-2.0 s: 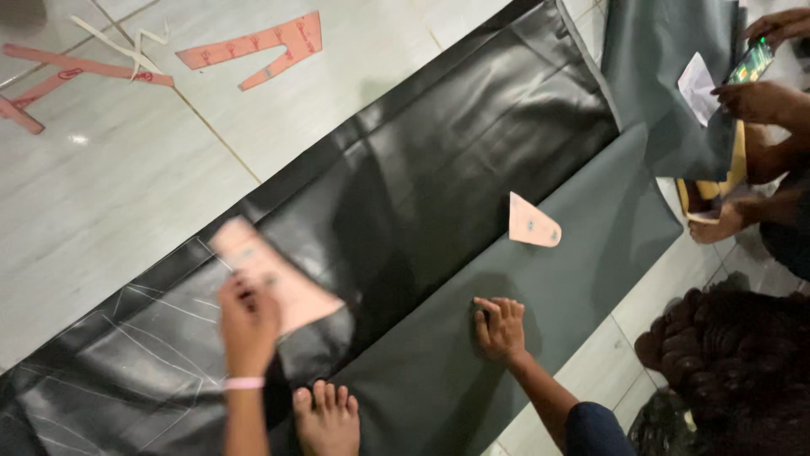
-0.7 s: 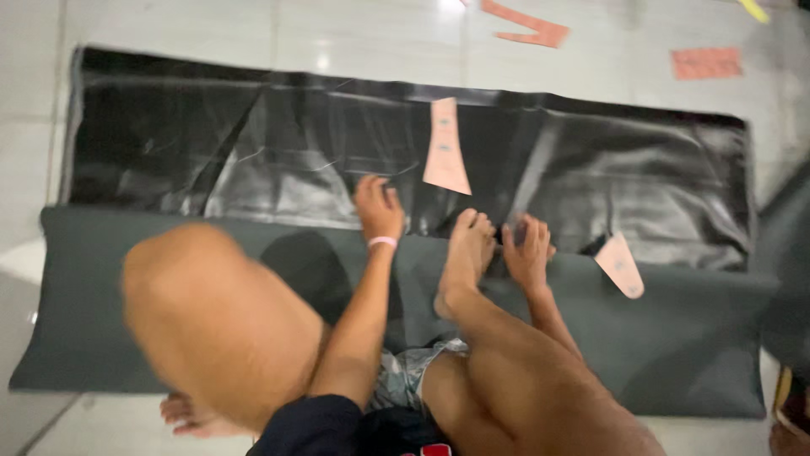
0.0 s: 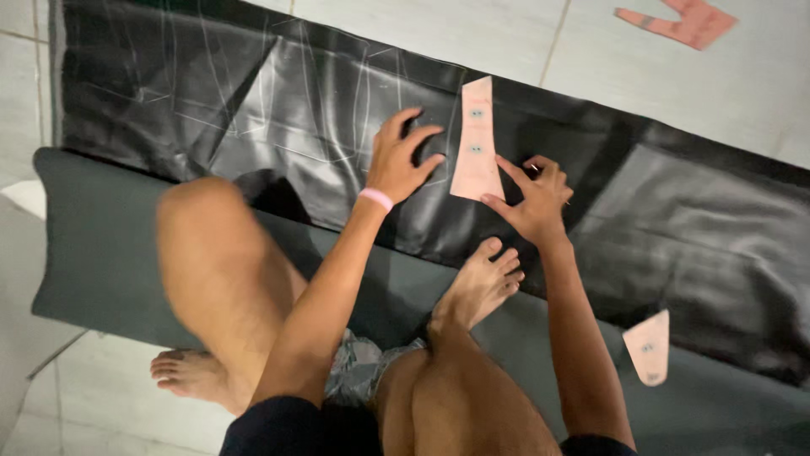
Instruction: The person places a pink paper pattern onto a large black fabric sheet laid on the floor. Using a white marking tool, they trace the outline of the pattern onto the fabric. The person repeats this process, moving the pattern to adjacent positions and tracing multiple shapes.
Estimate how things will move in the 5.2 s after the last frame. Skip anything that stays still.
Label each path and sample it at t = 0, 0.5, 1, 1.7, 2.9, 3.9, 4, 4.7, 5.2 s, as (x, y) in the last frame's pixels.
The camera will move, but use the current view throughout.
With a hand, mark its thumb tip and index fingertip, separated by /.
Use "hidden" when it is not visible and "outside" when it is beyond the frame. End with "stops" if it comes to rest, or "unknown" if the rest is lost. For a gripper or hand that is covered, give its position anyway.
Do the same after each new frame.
long flared pink paper pattern: (477, 142) (472, 127) (468, 124) (466, 122) (475, 125) (460, 121) (461, 122) (461, 124) (451, 127)
thin silver marking pen: (534, 168) (534, 169) (532, 167) (532, 163) hidden (445, 190) (448, 184) (474, 134) (465, 101)
left hand: (440, 164)/(437, 133) (452, 163)/(463, 118) (452, 161)/(462, 117) (449, 175)/(458, 120) (471, 184)/(494, 153) (442, 167)/(468, 147) (441, 166)/(468, 149) (439, 166)/(463, 154) (447, 161)/(464, 147)
right hand: (484, 203)/(501, 164) (478, 198)/(498, 160) (477, 197)/(497, 159) (479, 197)/(498, 157) (494, 79)/(479, 74) (471, 214)/(460, 200) (478, 206)/(467, 193) (492, 141)/(484, 138) (483, 94)/(477, 98)

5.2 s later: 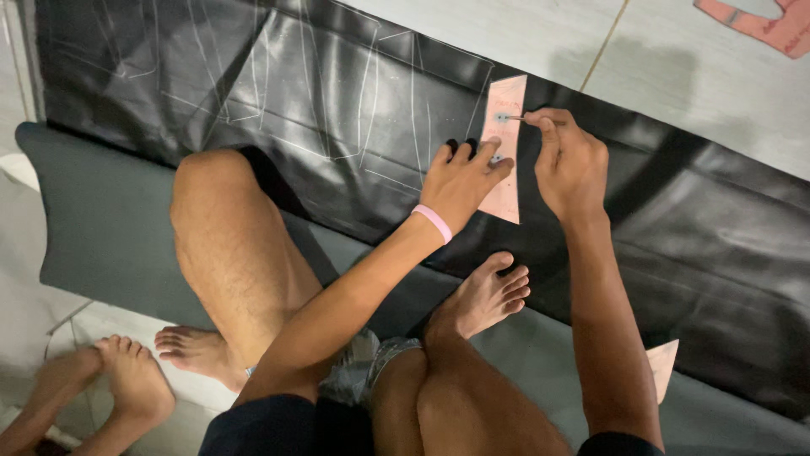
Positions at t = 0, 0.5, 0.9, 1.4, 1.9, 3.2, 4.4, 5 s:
long flared pink paper pattern: (502, 149) (459, 153) (564, 156) (561, 152) (559, 153) (547, 156) (530, 154) (536, 131)
thin silver marking pen: (521, 119) (570, 136) hidden hidden hidden hidden hidden (542, 92)
left hand: (485, 176)/(505, 161) (456, 157)/(455, 133) (542, 202)/(526, 148) (533, 211)/(539, 139) (530, 212)/(538, 143) (532, 252)/(553, 230) (529, 210)/(555, 179) (546, 176)/(547, 154)
right hand: (546, 115)/(535, 116) (607, 154)/(593, 150) (569, 225)/(605, 189) (549, 228)/(577, 182) (547, 227)/(575, 183) (539, 246)/(523, 236) (549, 142)/(544, 123) (571, 120)/(565, 114)

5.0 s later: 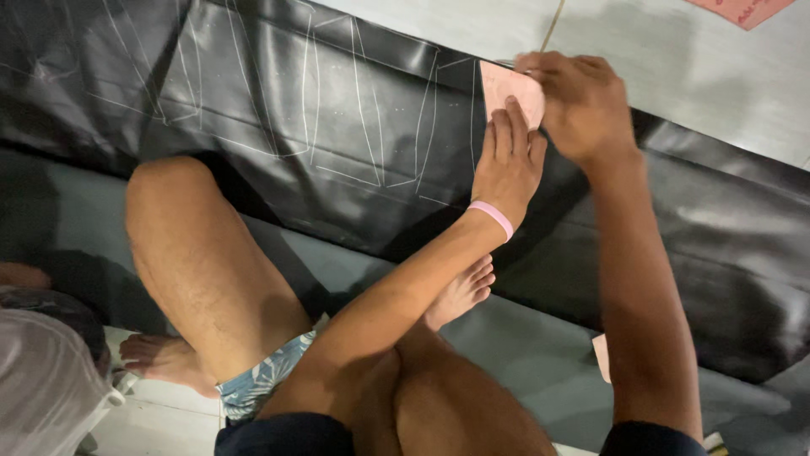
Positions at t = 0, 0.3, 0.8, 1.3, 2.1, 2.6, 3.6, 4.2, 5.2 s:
long flared pink paper pattern: (509, 106) (513, 106) (523, 121) (520, 123) (527, 128) (532, 129) (515, 199) (529, 192) (515, 193)
thin silver marking pen: (509, 62) (534, 74) (575, 95) (515, 219) (526, 185) (541, 146) hidden hidden hidden
left hand: (522, 152)/(522, 129) (526, 155)/(527, 132) (512, 160)/(535, 126) (498, 180)/(531, 131) (496, 192)/(524, 115) (498, 198)/(527, 117) (487, 212)/(486, 169) (315, 90)/(288, 63) (328, 191)/(351, 170)
right hand: (541, 90)/(535, 84) (550, 95)/(541, 92) (596, 116)/(585, 106) (538, 240)/(529, 229) (545, 198)/(539, 193) (564, 153)/(550, 150) (511, 249)/(542, 209) (519, 247)/(550, 214) (504, 252)/(536, 210)

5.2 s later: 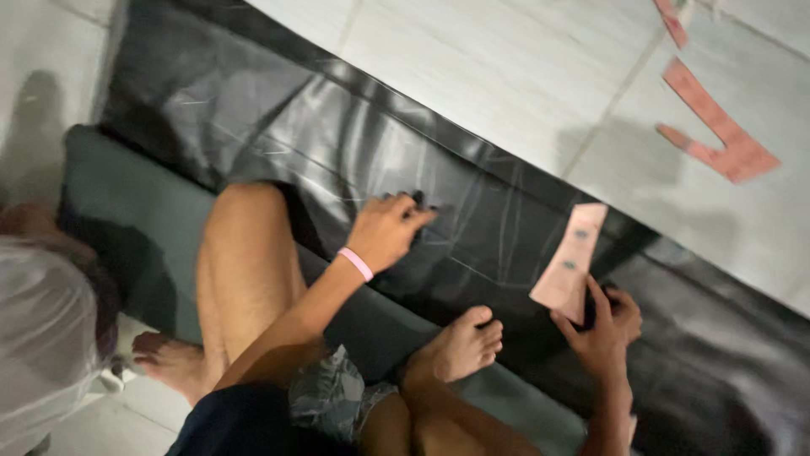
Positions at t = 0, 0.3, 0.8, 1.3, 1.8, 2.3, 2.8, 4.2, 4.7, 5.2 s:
long flared pink paper pattern: (571, 263) (569, 256) (573, 246) (574, 281) (558, 279) (568, 249) (568, 242) (582, 236) (578, 231) (583, 238)
left hand: (412, 227)/(435, 214) (480, 270)/(499, 260) (544, 266)/(571, 219) (317, 78)/(285, 48) (415, 182)/(431, 159) (537, 255)/(553, 224) (540, 261)/(562, 222) (552, 286)/(575, 268) (563, 291)/(579, 276) (580, 272)/(595, 273)
right hand: (553, 316)/(589, 283) (558, 309)/(590, 277) (559, 303)/(591, 272) (554, 331)/(589, 308) (545, 327)/(577, 298) (555, 302)/(588, 273) (552, 299)/(583, 269) (581, 293)/(572, 279) (591, 258)/(586, 247) (646, 201)/(633, 206)

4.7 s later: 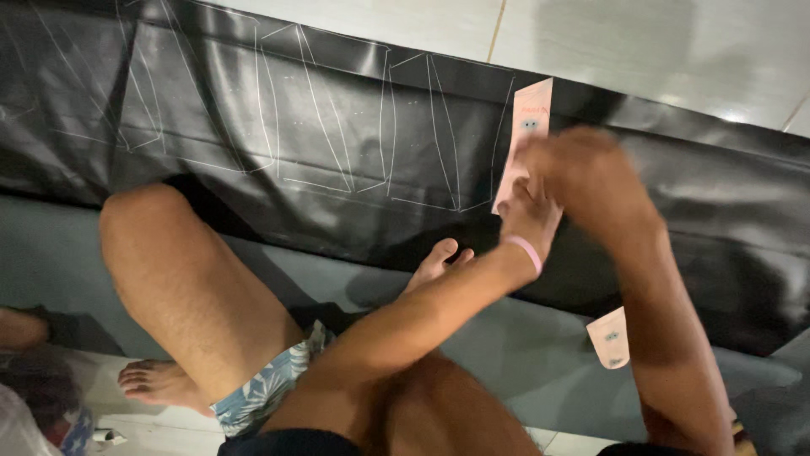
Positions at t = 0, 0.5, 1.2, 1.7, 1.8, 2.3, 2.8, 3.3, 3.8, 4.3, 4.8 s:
long flared pink paper pattern: (524, 137) (528, 146) (525, 145) (526, 141) (527, 139) (525, 139) (526, 141) (475, 97) (688, 161) (688, 161) (670, 122)
thin silver marking pen: hidden hidden hidden (558, 191) (541, 163) (536, 154) (536, 111) (711, 215) hidden hidden hidden
left hand: (522, 210)/(536, 188) (531, 189)/(548, 184) (512, 187)/(534, 182) (506, 187)/(530, 182) (504, 187)/(530, 179) (501, 187)/(524, 179) (504, 188)/(527, 179) (461, 136)/(455, 107) (569, 233)/(570, 190) (552, 250)/(561, 217) (625, 166)/(630, 115)
right hand: (534, 173)/(525, 162) (581, 84)/(568, 95) (555, 243)/(542, 237) (589, 207)/(575, 199) (578, 185)/(564, 177) (568, 163)/(554, 159) (570, 112)/(562, 117) (784, 253)/(753, 237) outside (690, 260)/(732, 228) (635, 190)/(672, 132)

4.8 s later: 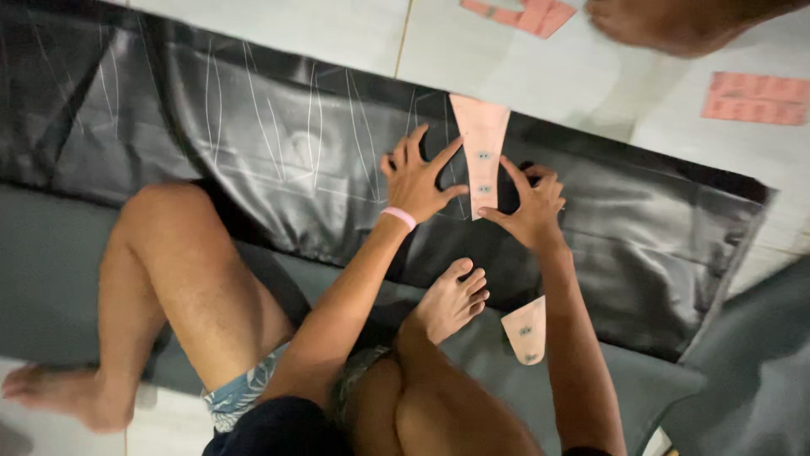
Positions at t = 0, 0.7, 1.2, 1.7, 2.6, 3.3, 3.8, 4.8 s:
long flared pink paper pattern: (482, 149) (479, 125) (470, 125) (465, 124) (470, 133) (451, 114) (440, 126) (443, 128)
left hand: (463, 190)/(458, 144) (469, 180)/(456, 123) (461, 182)/(449, 125) (460, 191)/(445, 123) (479, 193)/(487, 167) (478, 154)/(478, 134) (440, 166)/(454, 133) (437, 187)/(441, 120)
right hand: (480, 214)/(503, 161) (482, 203)/(496, 154) (477, 201)/(490, 152) (474, 203)/(484, 155) (470, 198)/(451, 192) (461, 78)/(446, 79) (491, 147)/(478, 140) (477, 181)/(465, 175)

